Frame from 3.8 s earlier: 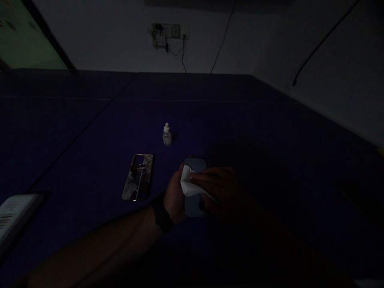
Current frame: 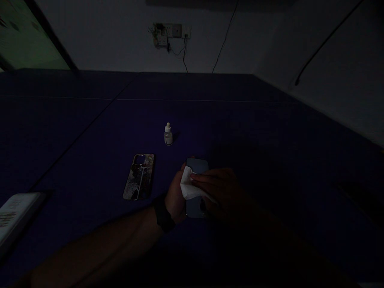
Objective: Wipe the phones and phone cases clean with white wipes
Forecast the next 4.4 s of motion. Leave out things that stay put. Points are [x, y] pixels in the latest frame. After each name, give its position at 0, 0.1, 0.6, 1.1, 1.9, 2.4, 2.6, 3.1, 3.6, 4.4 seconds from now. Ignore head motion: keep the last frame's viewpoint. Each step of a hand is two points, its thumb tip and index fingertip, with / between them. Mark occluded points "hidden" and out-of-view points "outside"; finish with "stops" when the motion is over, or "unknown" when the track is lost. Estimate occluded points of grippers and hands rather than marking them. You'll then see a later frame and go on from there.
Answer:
white wipe: [193, 186] [193, 188] [196, 194] [199, 176] [206, 177] [209, 170] [208, 181] [215, 172] [205, 167] [200, 164]
left hand: [193, 165]/[197, 174] [192, 165]/[197, 174] [191, 164]/[198, 170] [190, 165]/[198, 160] [191, 164]/[204, 169] [192, 165]/[210, 174] [190, 163]/[204, 165] [190, 163]/[202, 162] [189, 163]/[201, 161] [186, 164]/[204, 168]
right hand: [204, 198]/[189, 183] [204, 199]/[189, 185] [204, 200]/[192, 187] [206, 189]/[200, 176] [212, 185]/[195, 168] [215, 181]/[198, 164] [212, 183]/[198, 171] [219, 179]/[205, 165] [211, 178]/[197, 161] [208, 169]/[191, 158]

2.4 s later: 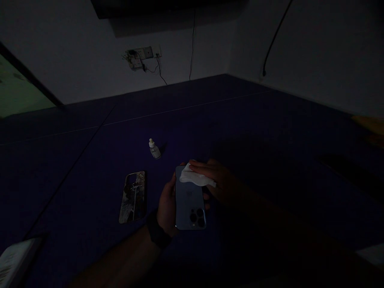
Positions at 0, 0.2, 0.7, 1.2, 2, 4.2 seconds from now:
white wipe: [196, 175] [197, 186] [200, 175] [190, 173] [186, 171] [183, 192]
left hand: [178, 174]/[198, 178] [176, 173]/[192, 170] [176, 173]/[190, 168] [176, 172]/[188, 168] [174, 174]/[191, 174] unknown
right hand: [204, 184]/[184, 171] [201, 187]/[185, 178] [206, 181]/[190, 171] [197, 182]/[183, 169] [193, 175]/[177, 167] [191, 205]/[174, 184]

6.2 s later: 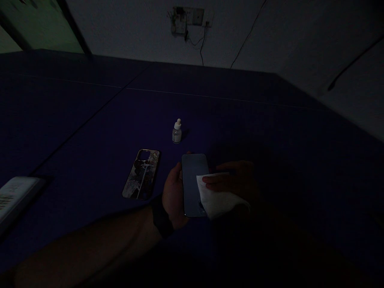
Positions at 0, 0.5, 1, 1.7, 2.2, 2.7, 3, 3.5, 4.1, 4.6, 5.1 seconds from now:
blue smartphone: [196, 185] [197, 185] [197, 185] [196, 185] [197, 186] [196, 185] [198, 185] [203, 185] [206, 196] [218, 166] [209, 178]
white wipe: [218, 196] [200, 206] [204, 212] [205, 223] [221, 204] [234, 190] [224, 161] [232, 160] stops
patterned phone case: [142, 174] [142, 174] [142, 174] [142, 174] [142, 174] [142, 174] [142, 174] [142, 174] [142, 174] [143, 169] [157, 158]
left hand: [183, 162]/[199, 157] [184, 161]/[196, 160] [183, 161]/[199, 161] [185, 161]/[203, 168] [183, 161]/[205, 165] [182, 161]/[203, 162] [182, 162]/[201, 159] [181, 158]/[197, 159] [199, 158]/[210, 157] [181, 178]/[178, 178] [167, 170]/[159, 145]
right hand: [222, 209]/[201, 189] [203, 217]/[188, 190] [202, 221]/[187, 197] [204, 228]/[186, 206] unknown

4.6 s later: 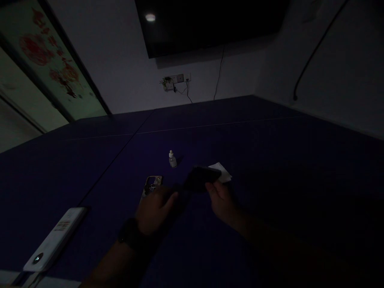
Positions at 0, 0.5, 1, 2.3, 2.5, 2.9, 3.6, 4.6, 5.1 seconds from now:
blue smartphone: [201, 178] [198, 189] [194, 198] [195, 211] [193, 209] [190, 205] [188, 211] [183, 188] [187, 184]
patterned phone case: [151, 190] [162, 181] [187, 202] [195, 211] [194, 209] [191, 204] [189, 208] [184, 189] [188, 182]
left hand: [175, 190]/[177, 193] [167, 187]/[161, 171] [191, 191]/[186, 179] [185, 194]/[193, 188] [181, 194]/[191, 188] [180, 204]/[190, 200] [175, 203]/[187, 204] [165, 182]/[167, 178] [175, 188]/[168, 185]
right hand: [203, 182]/[197, 184] [203, 178]/[197, 181] [196, 186]/[193, 185] [193, 182]/[186, 184] [196, 185]/[186, 183] [195, 200]/[184, 192] [191, 205]/[183, 204] [197, 180]/[189, 180] [210, 172]/[202, 168]

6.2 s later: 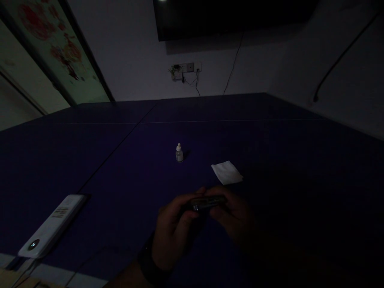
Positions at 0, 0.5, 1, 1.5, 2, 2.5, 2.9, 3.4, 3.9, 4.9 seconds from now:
blue smartphone: [206, 206] [203, 197] [207, 186] [196, 186] [195, 181] [199, 189] [199, 189] [198, 188] [196, 189] [192, 193]
patterned phone case: [206, 206] [203, 197] [207, 186] [196, 186] [195, 181] [199, 189] [199, 189] [198, 188] [196, 189] [192, 193]
left hand: [194, 209]/[202, 198] [199, 199]/[204, 195] [193, 192]/[198, 193] [179, 177]/[181, 177] [176, 177]/[176, 170] [180, 178]/[179, 171] [185, 178]/[181, 169] [185, 176]/[186, 171] [185, 178]/[187, 173] [189, 189]/[188, 176]
right hand: [205, 207]/[200, 204] [213, 181]/[212, 187] unknown

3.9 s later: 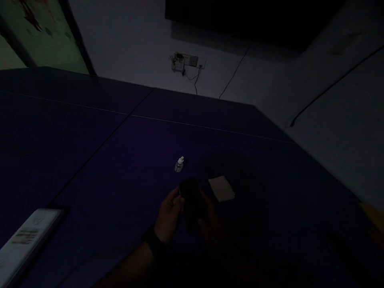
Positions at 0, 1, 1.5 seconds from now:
blue smartphone: [194, 205] [188, 206] [186, 206]
patterned phone case: [194, 205] [188, 206] [186, 206]
left hand: [186, 197]/[184, 185] [186, 204]/[184, 188] [188, 208]/[183, 192]
right hand: [198, 217]/[201, 194] [183, 224]/[199, 197] [181, 227]/[196, 200]

